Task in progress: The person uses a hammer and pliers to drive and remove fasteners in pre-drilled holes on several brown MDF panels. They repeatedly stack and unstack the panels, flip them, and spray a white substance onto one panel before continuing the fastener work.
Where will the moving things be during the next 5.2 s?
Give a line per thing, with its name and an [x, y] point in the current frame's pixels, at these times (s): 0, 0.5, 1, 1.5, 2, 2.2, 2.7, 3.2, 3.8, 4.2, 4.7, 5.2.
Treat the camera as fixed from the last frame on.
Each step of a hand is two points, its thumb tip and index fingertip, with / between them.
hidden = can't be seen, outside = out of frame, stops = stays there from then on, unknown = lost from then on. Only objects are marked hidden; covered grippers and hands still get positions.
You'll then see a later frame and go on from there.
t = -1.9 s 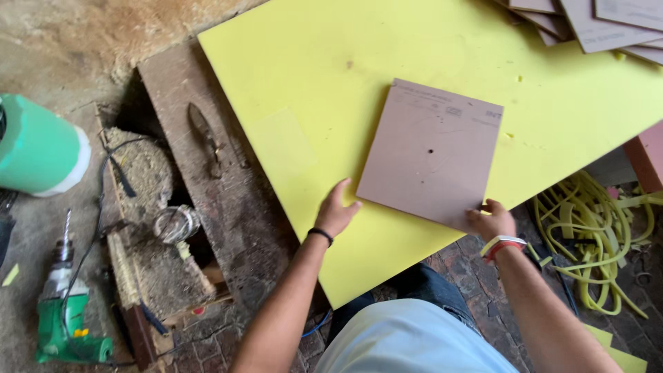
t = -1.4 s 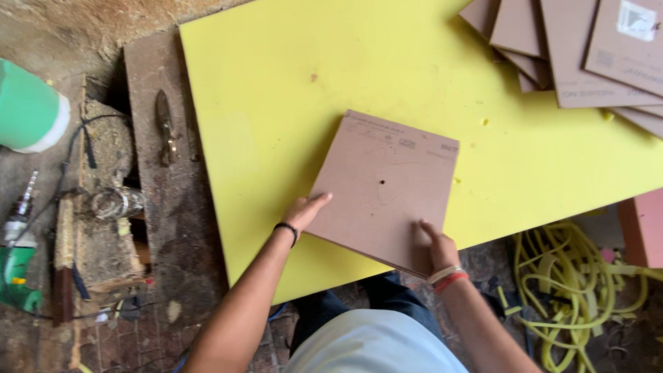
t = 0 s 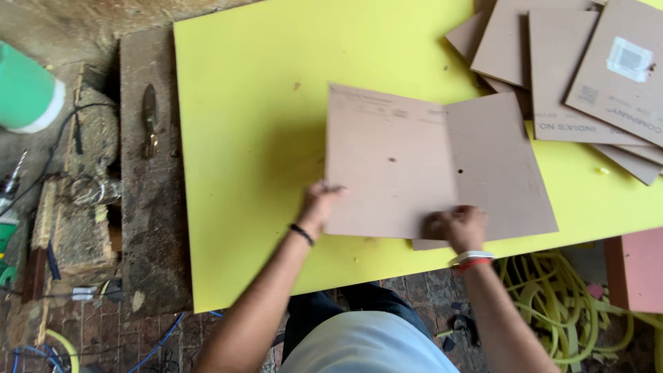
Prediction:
brown MDF panel with center hole: [392, 161] [257, 193] [263, 197] [266, 209] stops
metal spray gun with blue hose: [95, 191] [95, 191] [95, 191] [91, 185] [61, 182] [15, 197] [241, 215] [272, 212] [320, 182] [277, 222] [313, 222] [275, 214]
left hand: [348, 187]/[348, 183] [319, 225]/[312, 219] [239, 248]/[221, 236] [135, 191]/[87, 181] [96, 194]/[52, 159] [69, 210]/outside [168, 241]/[89, 173] [238, 275]/[218, 254] [247, 276]/[226, 249] [239, 299]/[221, 275] [233, 302]/[230, 296] [266, 323]/[264, 272]
right hand: [440, 215]/[454, 209] [355, 197]/[356, 185] [318, 226]/[329, 207] [229, 260]/[241, 207] [228, 267]/[238, 207] [210, 258]/[225, 204] [253, 256]/[270, 230] [281, 254]/[287, 238] [319, 225]/[330, 211] [291, 270]/[302, 246] [316, 268]/[326, 243] [271, 265]/[287, 230]

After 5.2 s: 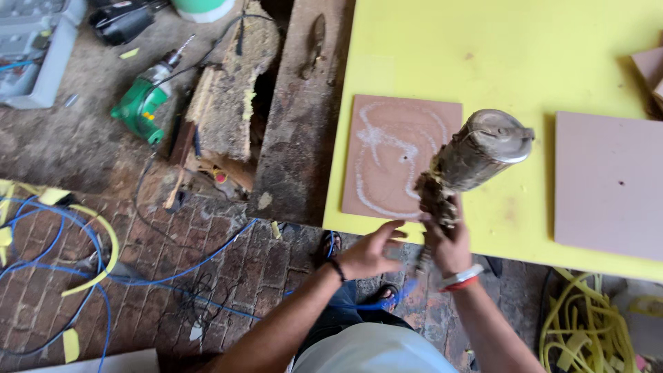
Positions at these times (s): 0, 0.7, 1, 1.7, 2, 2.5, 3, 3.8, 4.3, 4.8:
brown MDF panel with center hole: [403, 157] [403, 157] [403, 157] [409, 161] [422, 125] [437, 96] [405, 141] [393, 168] [390, 175] [389, 175]
metal spray gun with blue hose: [468, 166] [251, 103] [270, 111] stops
left hand: [402, 267]/[403, 221] [252, 149]/[238, 139] [264, 161]/[249, 145] [332, 186]/[328, 174] [347, 132]/[336, 125] [352, 98]/[345, 97] [340, 149]/[338, 141] [332, 178]/[336, 161] [331, 187]/[335, 169] [332, 187]/[336, 172]
right hand: [424, 215]/[443, 190] [379, 196]/[382, 187] [444, 209]/[457, 200] [483, 214]/[483, 191] [493, 144]/[496, 136] [469, 118]/[479, 116] [458, 159]/[466, 161] [444, 185]/[446, 176] [440, 194]/[446, 184] [439, 194]/[445, 184]

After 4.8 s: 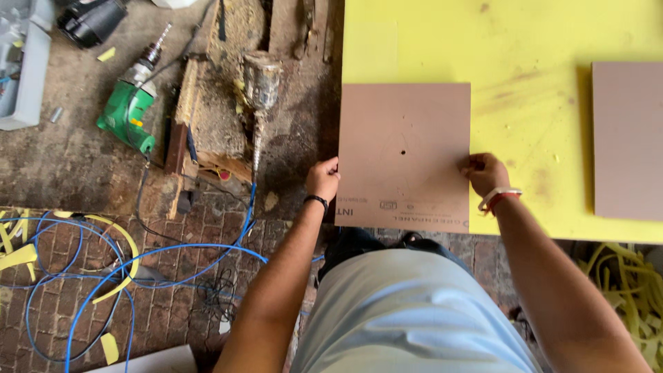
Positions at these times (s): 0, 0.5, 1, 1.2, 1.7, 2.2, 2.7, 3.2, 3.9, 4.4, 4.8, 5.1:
brown MDF panel with center hole: [403, 152] [403, 154] [402, 159] stops
left hand: [341, 172]/[343, 155] [341, 172]/[341, 152] [355, 182]/[348, 152] [355, 183]/[348, 154] [366, 147]/[349, 107] [359, 154]/[354, 116] [394, 132]/[371, 103] [419, 139]/[432, 126] [447, 166]/[451, 142] [454, 181]/[459, 151] [496, 193]/[499, 167] [568, 202]/[565, 193]
right hand: [459, 166]/[465, 154] [459, 168]/[467, 157] [457, 172]/[466, 160] [457, 175]/[466, 162] [458, 179]/[478, 144] [429, 175]/[433, 132] [422, 163]/[433, 123] [440, 120]/[417, 123] [459, 130]/[447, 142] [471, 133]/[457, 146] [509, 162]/[494, 167] [594, 160]/[575, 182]

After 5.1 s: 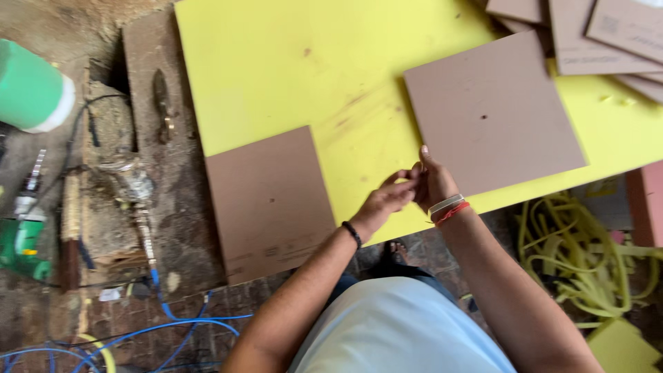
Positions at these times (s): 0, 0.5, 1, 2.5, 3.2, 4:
brown MDF panel with center hole: [485, 117] [471, 117] [478, 125] [308, 157] [264, 189] [264, 189]
left hand: [409, 193]/[415, 183] [392, 199]/[394, 195] [426, 196]/[420, 186] [251, 203]/[256, 208] [177, 213]/[148, 208] [176, 214]/[169, 219]
right hand: [426, 148]/[418, 171] [531, 138]/[554, 138] [579, 139]/[578, 136] [364, 166]/[373, 151] [266, 216]/[271, 187] [266, 253]/[265, 196]

